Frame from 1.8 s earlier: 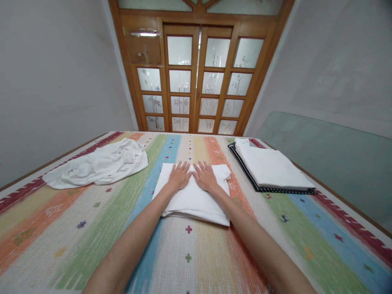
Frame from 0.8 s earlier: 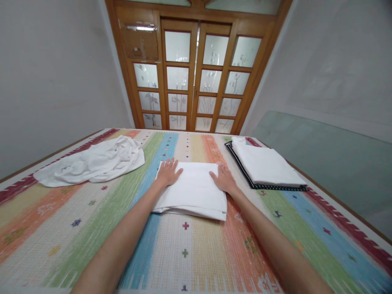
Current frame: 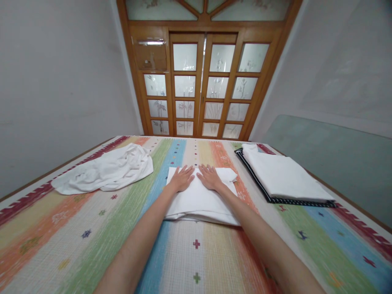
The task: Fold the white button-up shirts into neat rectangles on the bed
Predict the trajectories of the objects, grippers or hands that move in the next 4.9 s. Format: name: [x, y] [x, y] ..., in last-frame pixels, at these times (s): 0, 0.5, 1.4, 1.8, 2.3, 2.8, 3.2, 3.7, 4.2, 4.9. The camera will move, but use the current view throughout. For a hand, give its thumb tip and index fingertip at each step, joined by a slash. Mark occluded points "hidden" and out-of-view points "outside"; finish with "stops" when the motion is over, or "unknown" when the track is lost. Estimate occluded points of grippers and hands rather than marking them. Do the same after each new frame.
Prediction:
right hand: [197, 173]/[199, 166] [197, 168]/[204, 163] [205, 195]/[206, 183] [205, 174]/[211, 165] [206, 173]/[212, 164] [208, 168]/[219, 164] [201, 172]/[201, 165] [197, 171]/[203, 164] [189, 192]/[191, 176] [214, 203]/[207, 189]

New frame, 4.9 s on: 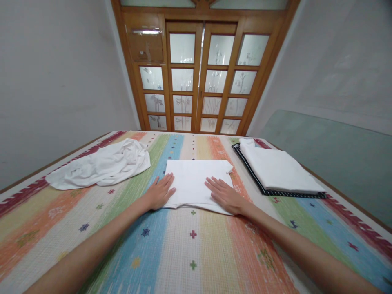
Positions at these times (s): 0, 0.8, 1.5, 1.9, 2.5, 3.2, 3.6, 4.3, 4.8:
left hand: [174, 189]/[175, 178] [199, 233]/[182, 199] [222, 217]/[214, 218] [188, 178]/[188, 171] [188, 179]/[188, 172] [188, 179]/[187, 171] [188, 178]/[187, 170] [185, 172]/[187, 166] [187, 167]/[185, 160]
right hand: [210, 197]/[204, 183] [212, 173]/[208, 166] [200, 180]/[195, 174] [199, 196]/[197, 181] [190, 174]/[191, 166] [203, 168]/[208, 162] [204, 179]/[204, 170] [206, 217]/[200, 200] [206, 217]/[200, 200]

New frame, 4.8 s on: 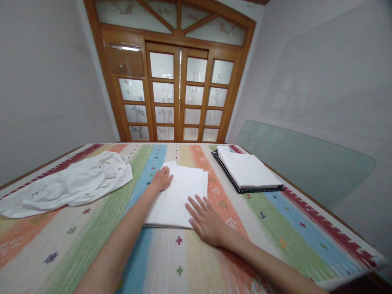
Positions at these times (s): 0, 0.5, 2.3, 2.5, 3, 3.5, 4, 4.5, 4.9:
left hand: [171, 176]/[169, 170] [172, 207]/[169, 193] [144, 207]/[147, 206] [148, 206]/[146, 209] [160, 212]/[151, 220] [161, 212]/[158, 216] [161, 223]/[159, 216] [162, 205]/[160, 206] [164, 210]/[165, 199]
right hand: [191, 222]/[185, 206] [186, 213]/[189, 196] unknown

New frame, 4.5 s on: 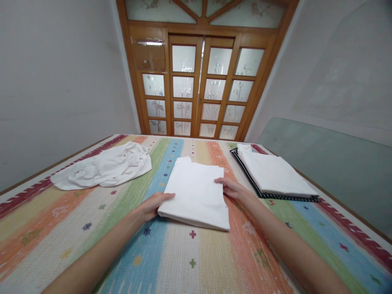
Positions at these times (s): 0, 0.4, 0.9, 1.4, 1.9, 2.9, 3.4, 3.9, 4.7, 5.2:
folded white shirt: [196, 191] [198, 192] [208, 196] [232, 181] [273, 163] [272, 169] stops
left hand: [178, 196]/[176, 197] [180, 202]/[181, 192] [188, 198]/[187, 186] [211, 187]/[204, 169] [251, 169]/[241, 151] [260, 174]/[243, 157] [261, 175]/[250, 160] [269, 185]/[258, 173] [167, 172]/[167, 164] [136, 170]/[132, 173]
right hand: [214, 184]/[211, 179] [214, 192]/[209, 183] [224, 198]/[217, 187] [250, 181]/[242, 168] [289, 165]/[283, 154] [285, 170]/[288, 168] [287, 169]/[291, 165] [275, 168]/[277, 164] [267, 173]/[263, 170] [205, 183]/[203, 176]

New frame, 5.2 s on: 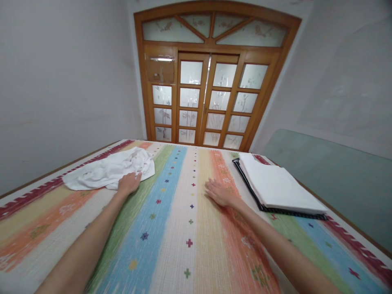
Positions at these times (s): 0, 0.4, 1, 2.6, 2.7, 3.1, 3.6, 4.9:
crumpled white shirt: [111, 171] [129, 178] [162, 194] [157, 183] [157, 183] [166, 190] [167, 190] [165, 193]
left hand: [140, 174]/[135, 178] [165, 182]/[162, 181] [200, 200]/[197, 199] [91, 170]/[88, 170] [91, 173]/[88, 173] [127, 176]/[120, 167] [152, 173]/[154, 174] [167, 188]/[165, 173]
right hand: [206, 191]/[204, 185] [198, 193]/[199, 185] [203, 187]/[202, 193] [231, 165]/[229, 169] [229, 162]/[227, 164] [215, 185]/[213, 176] [215, 187]/[213, 187] [212, 196]/[217, 197]

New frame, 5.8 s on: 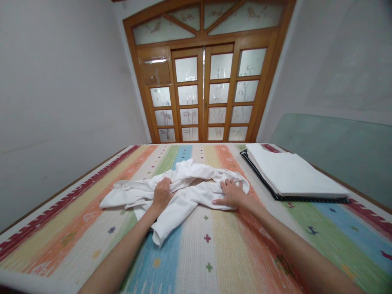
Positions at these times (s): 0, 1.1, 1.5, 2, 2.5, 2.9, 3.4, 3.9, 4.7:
crumpled white shirt: [176, 194] [182, 197] [181, 188] [169, 186] [167, 183] [165, 191] [178, 193] [193, 186] [193, 186]
left hand: [174, 186]/[172, 186] [189, 168]/[188, 168] [156, 153]/[156, 155] [132, 143]/[132, 142] [116, 141]/[119, 139] [145, 149]/[139, 140] [130, 152]/[130, 150] unknown
right hand: [213, 202]/[220, 186] [219, 210]/[223, 210] [222, 193]/[223, 194] [227, 173]/[227, 170] [231, 163]/[232, 165] [190, 218]/[190, 207] [216, 195]/[216, 197] [243, 170]/[242, 174] [229, 155]/[229, 162]

